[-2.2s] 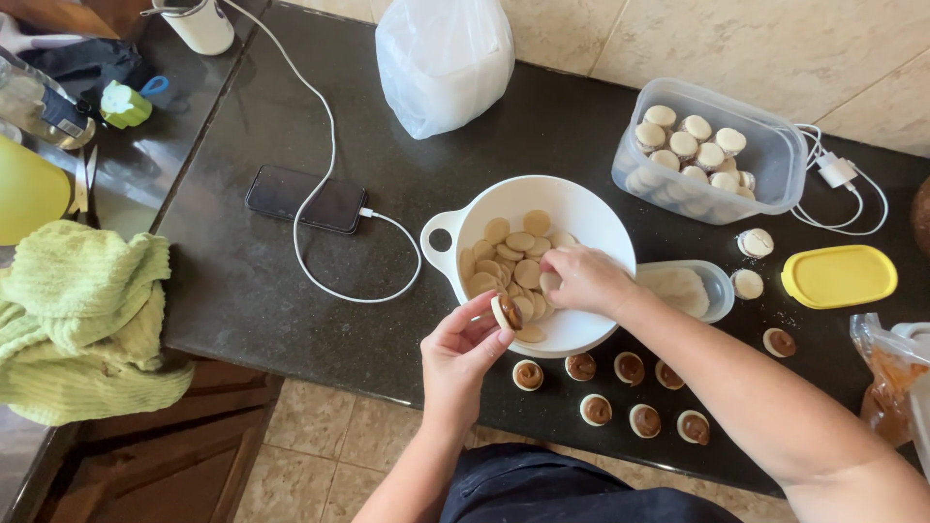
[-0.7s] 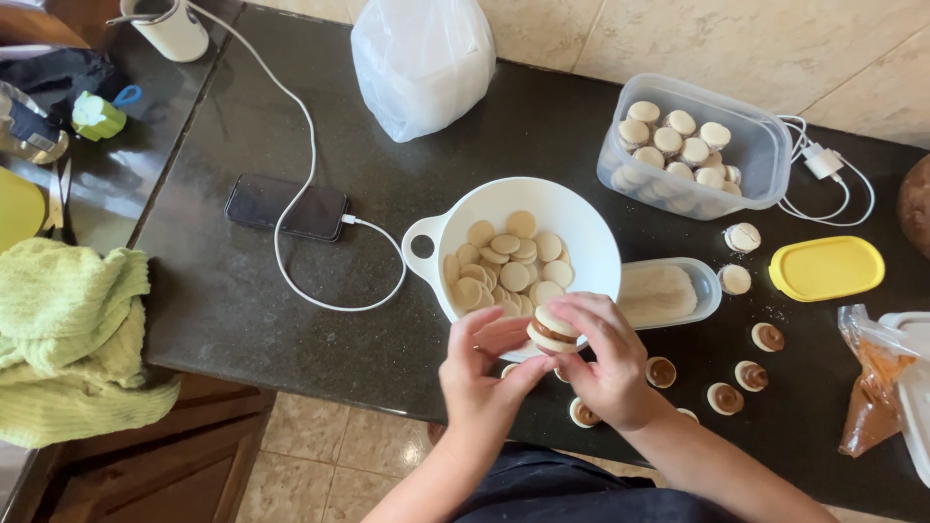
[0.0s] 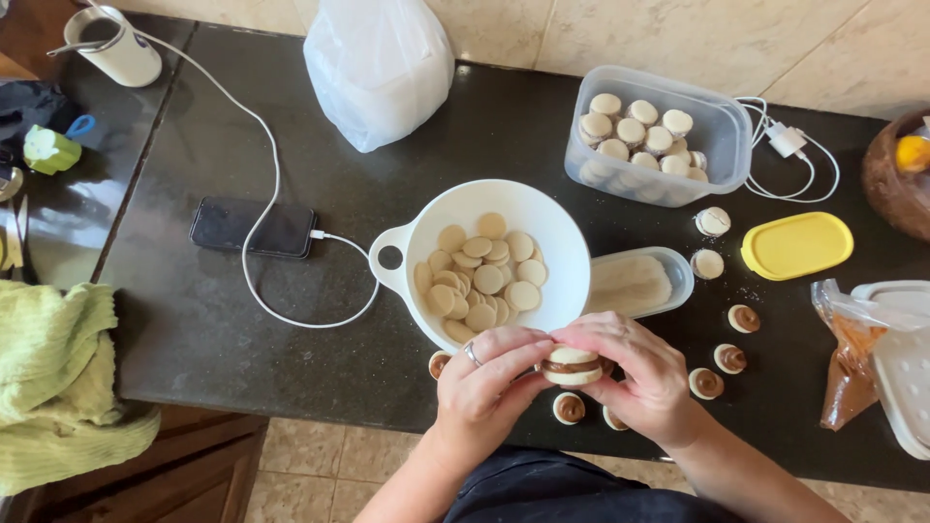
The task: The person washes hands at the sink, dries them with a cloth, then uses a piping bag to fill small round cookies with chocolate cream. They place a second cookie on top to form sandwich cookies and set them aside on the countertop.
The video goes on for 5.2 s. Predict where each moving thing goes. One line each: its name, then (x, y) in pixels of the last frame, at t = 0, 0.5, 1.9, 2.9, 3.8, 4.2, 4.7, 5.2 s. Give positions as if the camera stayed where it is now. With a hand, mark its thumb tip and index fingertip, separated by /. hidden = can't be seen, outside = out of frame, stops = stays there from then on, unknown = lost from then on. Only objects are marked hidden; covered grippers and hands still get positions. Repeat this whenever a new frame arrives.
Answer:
cream-topped round cookie: (571, 373) (594, 385) hidden hidden hidden hidden (707, 142) (683, 149)
plain round cookie: (573, 357) (595, 370) hidden hidden hidden hidden (707, 138) (683, 145)
left hand: (550, 371)/(545, 342) (577, 389)/(574, 349) (328, 335)/(300, 324) stops
right hand: (566, 375)/(565, 337) (596, 380)/(597, 347) (617, 296)/(610, 283) (601, 298)/(594, 282) (597, 301)/(595, 285) (602, 302)/(597, 289) (705, 154)/(716, 131) (689, 143)/(690, 150)

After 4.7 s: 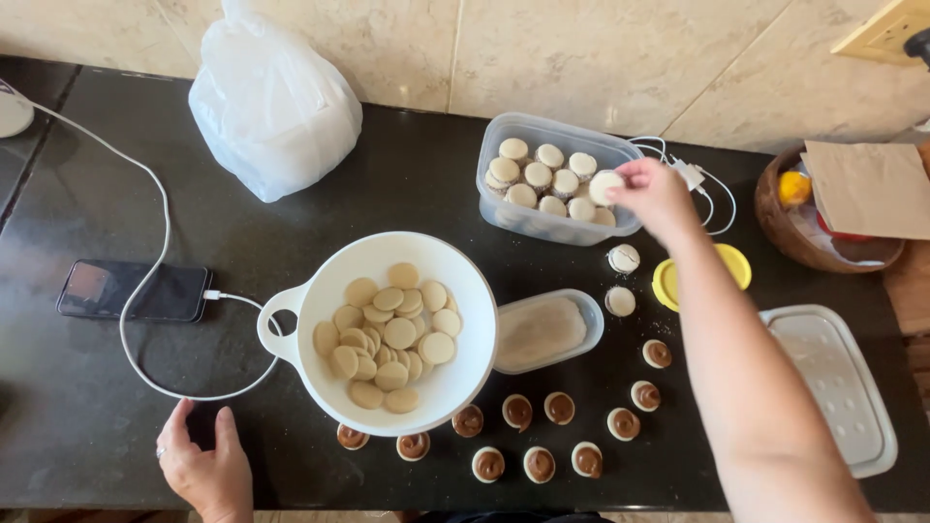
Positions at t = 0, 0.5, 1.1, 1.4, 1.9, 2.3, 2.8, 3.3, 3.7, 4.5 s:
cream-topped round cookie: (587, 461) (587, 461) (587, 461) (587, 461) (542, 454) (415, 480) (324, 414) (367, 400) (409, 401) (444, 419)
plain round cookie: hidden hidden hidden hidden hidden hidden hidden (412, 375) (430, 392) (458, 404)
left hand: (220, 413)/(187, 403) (219, 415)/(186, 404) (215, 414)/(183, 403) (195, 435)/(165, 430) (464, 483)/(486, 460) (392, 502)/(433, 450) (318, 437)/(326, 390) (377, 433)/(357, 378) (417, 433)/(391, 380) (445, 463)/(421, 403)
right hand: (604, 203)/(613, 179) (597, 186)/(600, 191) (592, 318)/(598, 288) (585, 494)/(599, 431) (536, 477)/(571, 426) (426, 505)/(430, 425) (444, 345)/(440, 338) (416, 397)/(411, 350) (437, 417)/(430, 365) (446, 437)/(468, 402)

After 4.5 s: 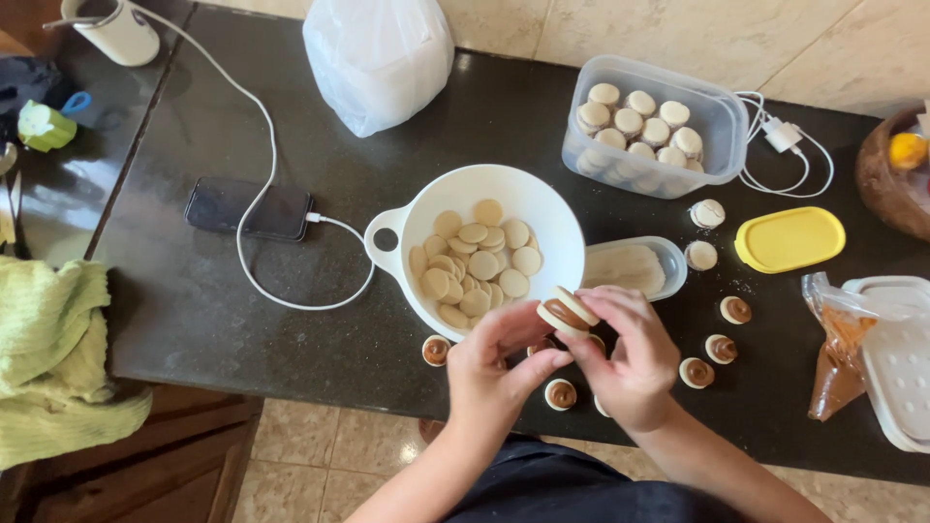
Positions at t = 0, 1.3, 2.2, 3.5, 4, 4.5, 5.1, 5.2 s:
cream-topped round cookie: (562, 317) (636, 339) hidden hidden hidden hidden (718, 156) (724, 146)
plain round cookie: (575, 305) (640, 322) hidden hidden hidden hidden (720, 151) (726, 142)
left hand: (562, 356)/(536, 305) (597, 357)/(584, 307) (294, 339)/(264, 330) (298, 341)/(271, 330) stops
right hand: (562, 335)/(589, 302) (649, 340)/(648, 306) (584, 286)/(586, 272) (595, 289)/(600, 280) (595, 288)/(600, 282) (594, 291)/(600, 284) (718, 171)/(728, 147) (728, 158)/(733, 138)

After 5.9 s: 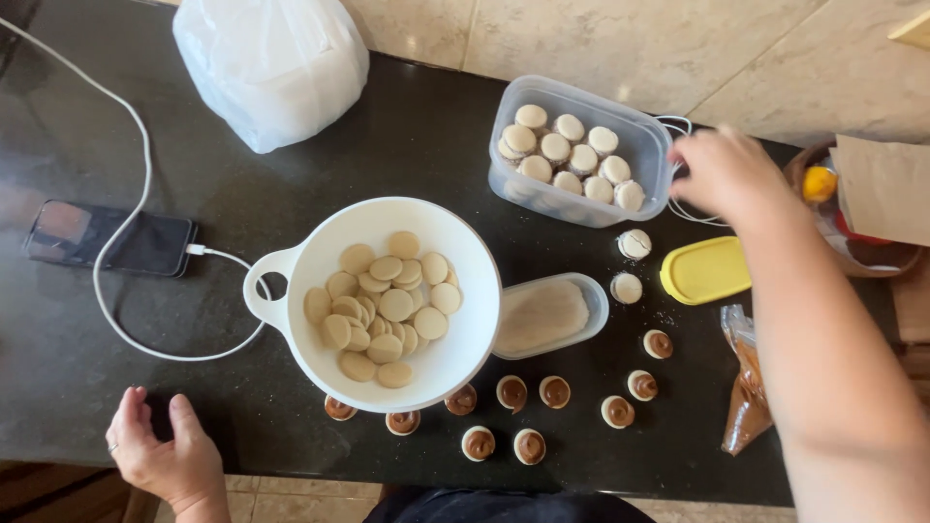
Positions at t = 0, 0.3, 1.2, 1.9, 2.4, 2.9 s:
cream-topped round cookie: (641, 385) (641, 385) (500, 410) (306, 352) (307, 343) (381, 320)
plain round cookie: hidden hidden hidden hidden (353, 245) (339, 332)
left hand: (173, 400)/(136, 390) (171, 400)/(134, 389) (454, 470)/(493, 416) (265, 386)/(276, 348) (259, 379)/(269, 344) (332, 365)/(339, 324)
right hand: (670, 204)/(670, 170) (679, 372)/(691, 338) (489, 475)/(507, 413) (364, 255)/(376, 241) (348, 250)/(361, 231) (350, 351)/(346, 321)

